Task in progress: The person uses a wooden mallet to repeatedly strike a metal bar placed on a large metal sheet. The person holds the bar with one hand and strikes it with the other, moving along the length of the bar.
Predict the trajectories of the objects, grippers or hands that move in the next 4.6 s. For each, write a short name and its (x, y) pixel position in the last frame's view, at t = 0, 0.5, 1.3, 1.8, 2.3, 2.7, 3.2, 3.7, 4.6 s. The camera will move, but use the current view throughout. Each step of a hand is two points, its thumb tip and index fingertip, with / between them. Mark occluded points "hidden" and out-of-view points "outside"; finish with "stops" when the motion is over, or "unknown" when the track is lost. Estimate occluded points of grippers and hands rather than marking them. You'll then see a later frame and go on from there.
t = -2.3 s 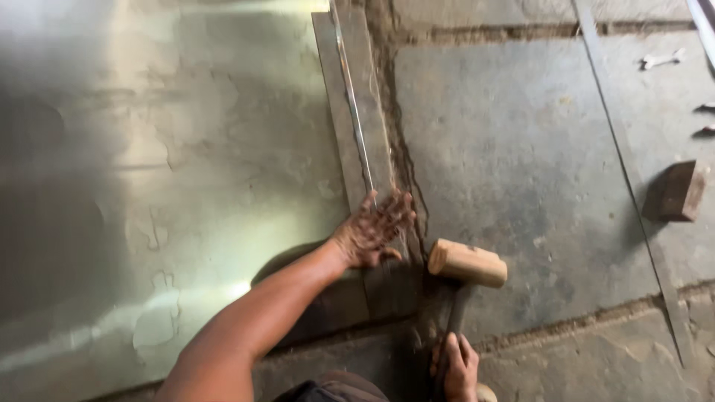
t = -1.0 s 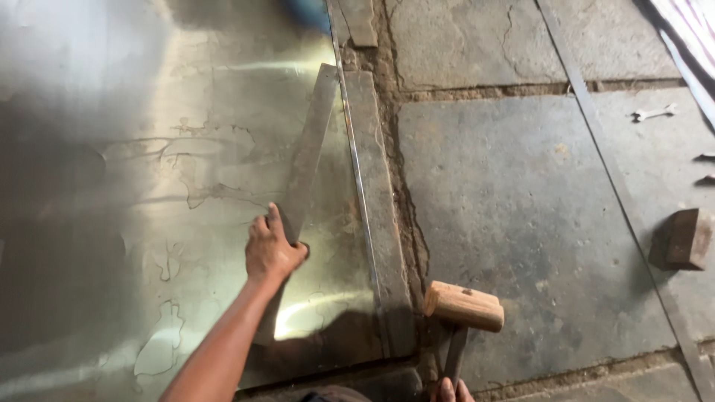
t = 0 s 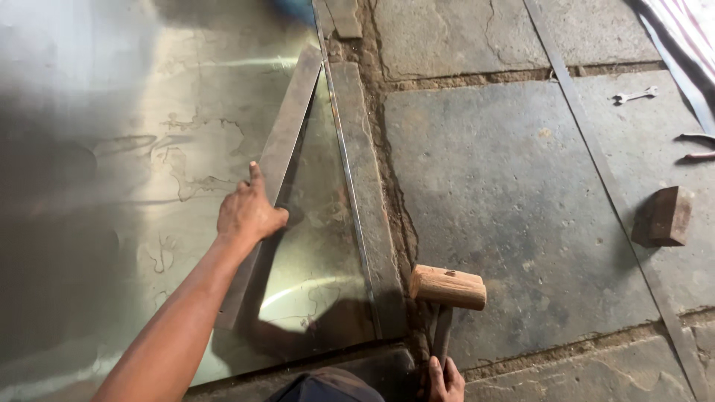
wooden mallet: (447, 296) (471, 253) (488, 240) (488, 240) (488, 240) (488, 240) (488, 240) hidden hidden
flat metal bar: (270, 185) (394, 223) (435, 186) (435, 186) (435, 186) (435, 186) (435, 186) hidden hidden
large shiny metal sheet: (173, 179) (173, 179) (173, 179) (173, 179) (173, 179) (173, 179) outside outside hidden
left hand: (280, 216)/(248, 164) (407, 260)/(376, 226) (281, 159)/(235, 141) (291, 222)/(251, 211) (308, 234)/(260, 230) (324, 104)/(295, 112) (326, 41)/(306, 45) outside unknown
right hand: (435, 353)/(430, 366) (466, 302)/(457, 315) (391, 202)/(397, 196) (357, 28)/(362, 2) (360, 38)/(366, 17) (355, 32)/(360, 11) outside outside outside

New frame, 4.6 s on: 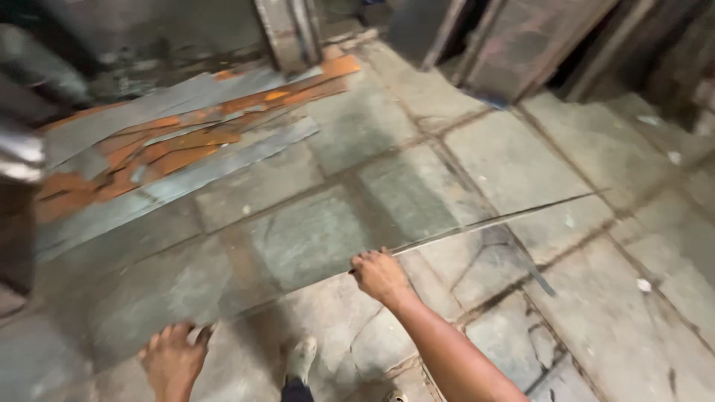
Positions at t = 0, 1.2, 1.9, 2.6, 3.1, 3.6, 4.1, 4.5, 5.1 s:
large shiny metal sheet: (307, 287) (528, 370) outside outside outside hidden hidden hidden hidden
left hand: (211, 327)/(189, 325) (553, 317)/(533, 294) outside unknown
right hand: (349, 272)/(355, 267) outside outside unknown

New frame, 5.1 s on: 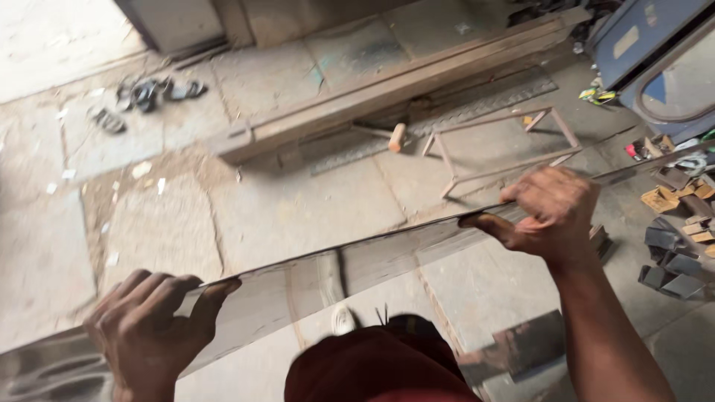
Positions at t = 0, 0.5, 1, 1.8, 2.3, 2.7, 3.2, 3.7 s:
large shiny metal sheet: (357, 268) (378, 15) outside outside outside outside outside outside
left hand: (219, 278)/(198, 287) (254, 35)/(236, 34) outside outside outside outside outside outside
right hand: (467, 218)/(512, 199) outside outside outside outside outside outside outside

